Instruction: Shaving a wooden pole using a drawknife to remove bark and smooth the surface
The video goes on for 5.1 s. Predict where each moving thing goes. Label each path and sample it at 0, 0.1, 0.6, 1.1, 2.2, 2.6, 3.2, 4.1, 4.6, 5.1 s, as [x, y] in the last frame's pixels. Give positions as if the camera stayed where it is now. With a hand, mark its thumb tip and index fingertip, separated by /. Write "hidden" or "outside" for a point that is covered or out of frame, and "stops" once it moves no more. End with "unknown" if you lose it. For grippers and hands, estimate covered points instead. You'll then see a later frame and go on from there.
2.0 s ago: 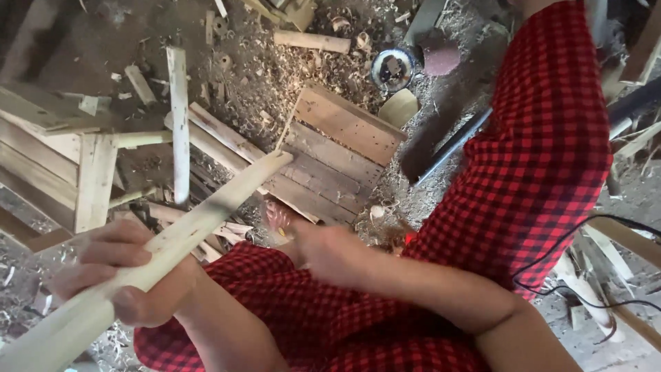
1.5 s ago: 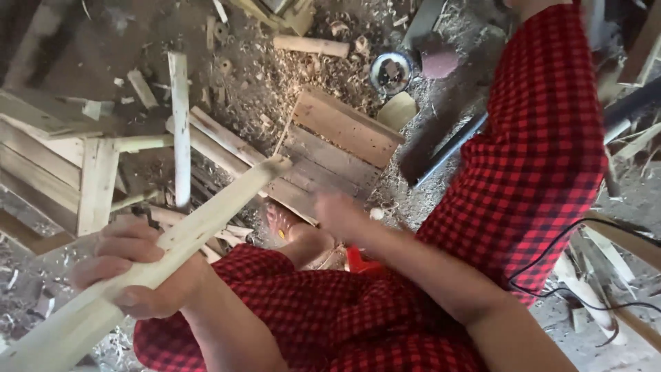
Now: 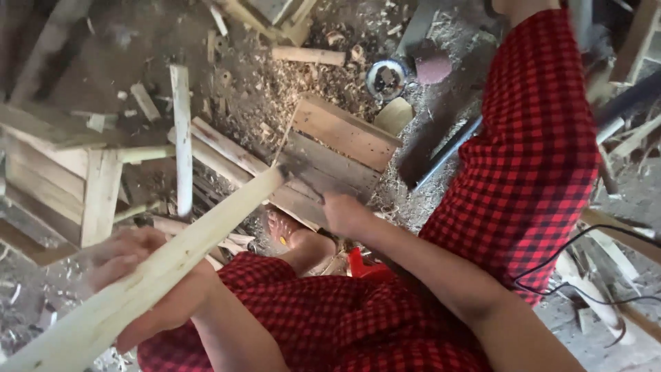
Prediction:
long pale wooden pole: [145, 281] [146, 273] [143, 269] [135, 269] [104, 275] [117, 258] [125, 272] [127, 263] [122, 266] [106, 252]
curved knife with long black handle: [341, 215] [333, 223] [326, 232] [315, 238] [339, 209] [336, 208] [345, 202] [326, 214] [334, 202] [327, 207]
left hand: [116, 350]/[126, 260] [120, 351]/[115, 261] [113, 336]/[95, 260] [108, 341]/[80, 259] [88, 308]/[93, 255] [80, 300]/[82, 250] [118, 276]/[109, 255] [102, 275]/[85, 266] [93, 278]/[82, 264] [79, 251]/[69, 242]
right hand: [326, 211]/[326, 209] [317, 220]/[312, 217] [306, 237]/[305, 216] [293, 242]/[300, 234] [322, 205]/[328, 205] [323, 207]/[322, 200] [327, 195]/[332, 194] [306, 220]/[309, 207] [315, 199]/[322, 196] [312, 203]/[312, 191]

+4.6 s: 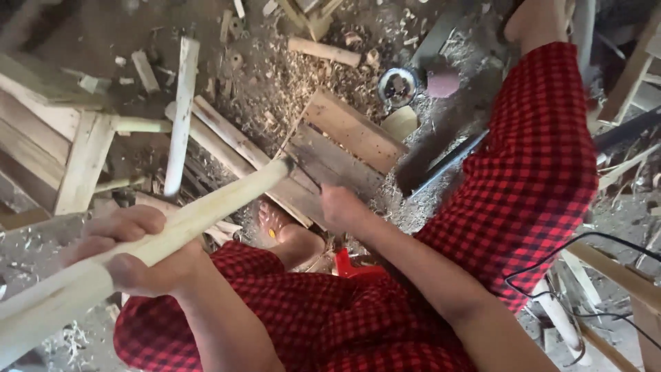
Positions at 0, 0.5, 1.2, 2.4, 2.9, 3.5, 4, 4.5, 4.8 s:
long pale wooden pole: [139, 253] [124, 237] [124, 235] [133, 225] [126, 240] [118, 227] [133, 236] [129, 232] [134, 242]
curved knife with long black handle: [339, 209] [332, 212] [333, 217] [343, 209] [336, 211] [332, 212] [329, 214] [345, 202] [323, 220]
left hand: [110, 264]/[97, 248] [98, 234]/[86, 223] [79, 236]/[76, 219] [127, 241]/[80, 209] [113, 247]/[85, 219] [109, 235]/[104, 200] [117, 245]/[111, 210] [108, 236]/[106, 214] [124, 263]/[135, 220]
right hand: [321, 203]/[327, 201] [318, 207]/[319, 195] [306, 224]/[307, 222] [328, 203]/[331, 197] [324, 210]/[324, 206] [328, 208]/[324, 202] [320, 208]/[316, 206] [330, 202]/[330, 204] [320, 216]/[323, 213]

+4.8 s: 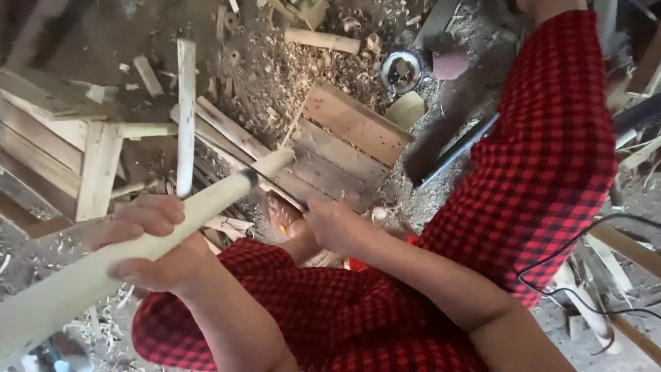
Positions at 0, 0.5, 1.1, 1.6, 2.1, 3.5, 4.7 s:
long pale wooden pole: [129, 254] [142, 246] [138, 240] [136, 255] [137, 254] [141, 245] [126, 195]
curved knife with long black handle: [325, 222] [321, 229] [345, 207] [318, 243] [322, 234] [343, 211] [345, 211]
left hand: [119, 274]/[130, 234] [97, 271]/[129, 227] [107, 265]/[114, 225] [117, 267]/[110, 244] [121, 265]/[116, 237] [133, 229]/[95, 228] [156, 160]/[131, 165]
right hand: [322, 218]/[326, 215] [306, 238]/[304, 236] [318, 210]/[314, 191] [300, 250]/[298, 243] [306, 240]/[308, 230] [323, 202]/[326, 204] [322, 201]/[326, 200]

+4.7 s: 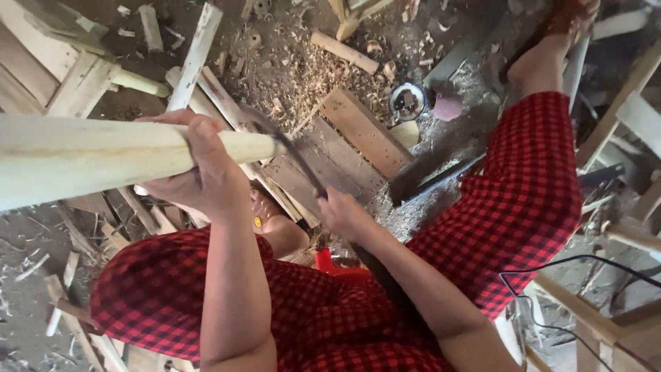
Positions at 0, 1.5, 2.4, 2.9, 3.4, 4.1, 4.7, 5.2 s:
long pale wooden pole: [155, 149] [139, 172] [157, 171] [141, 192] [135, 170] [132, 182] [135, 175] [92, 235]
curved knife with long black handle: [339, 215] [342, 220] [349, 212] [341, 213] [343, 207] [333, 218] [332, 219] [362, 195]
left hand: [197, 118]/[171, 116] [193, 147]/[177, 141] [211, 143]/[190, 143] [180, 170]/[129, 161] [162, 137]/[77, 175] [161, 134]/[122, 148] [165, 128]/[138, 145] [109, 192]/[72, 200]
right hand: [320, 201]/[320, 200] [317, 216]/[324, 195] [328, 204]/[334, 204] [321, 207]/[324, 205] [326, 200]/[331, 202] [314, 219]/[319, 215] [322, 213]/[321, 204] [350, 190]/[349, 186]

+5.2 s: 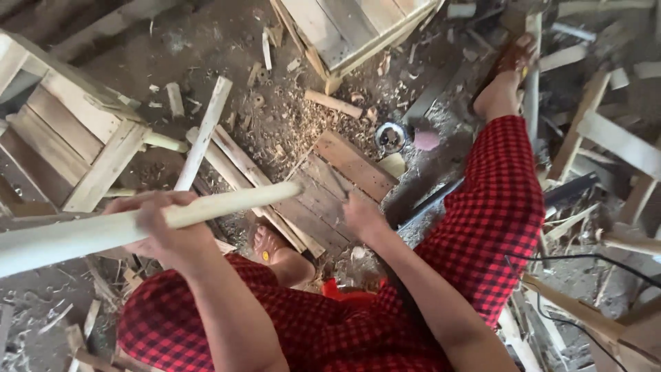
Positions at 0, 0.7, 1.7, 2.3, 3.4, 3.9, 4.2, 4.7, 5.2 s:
long pale wooden pole: [134, 224] [122, 250] [559, 51] [574, 74] [610, 93] [599, 85] [607, 94] [593, 92] [597, 98]
curved knife with long black handle: [359, 214] [385, 194] [371, 230] stops
left hand: [150, 191]/[123, 195] [137, 236]/[122, 225] [387, 181]/[391, 160] [366, 178]/[363, 166] [389, 162]/[387, 146] [351, 152]/[347, 156] [386, 159]/[384, 155] [391, 166]/[369, 157] [351, 151]/[355, 158]
right hand: [347, 206]/[346, 204] [369, 200]/[375, 170] [526, 69]/[530, 44] [585, 65]/[578, 55] [607, 78]/[616, 57] [611, 79]/[621, 58] [601, 85]/[624, 55] [600, 86]/[615, 65] [618, 82]/[625, 69]

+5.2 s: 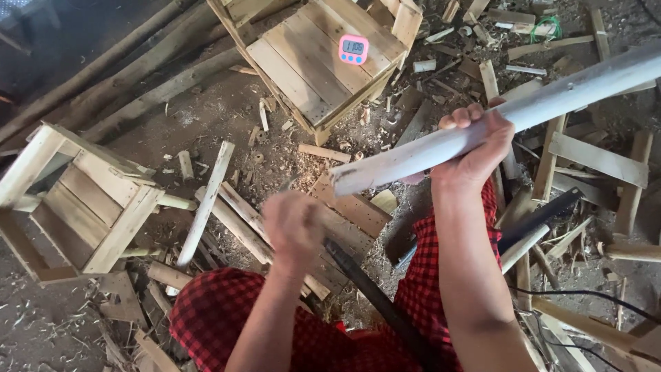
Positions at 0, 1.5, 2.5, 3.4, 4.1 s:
long pale wooden pole: [491, 125] [461, 120] [464, 117] [483, 118] [445, 60]
left hand: [312, 195]/[316, 201] [334, 195]/[333, 204] [328, 200]/[314, 193] [335, 202]/[329, 192] [353, 223]/[341, 190]
right hand: [497, 112]/[503, 103] [469, 104]/[469, 100] [456, 111]/[463, 95] [478, 111]/[477, 100] [355, 161]/[362, 151]

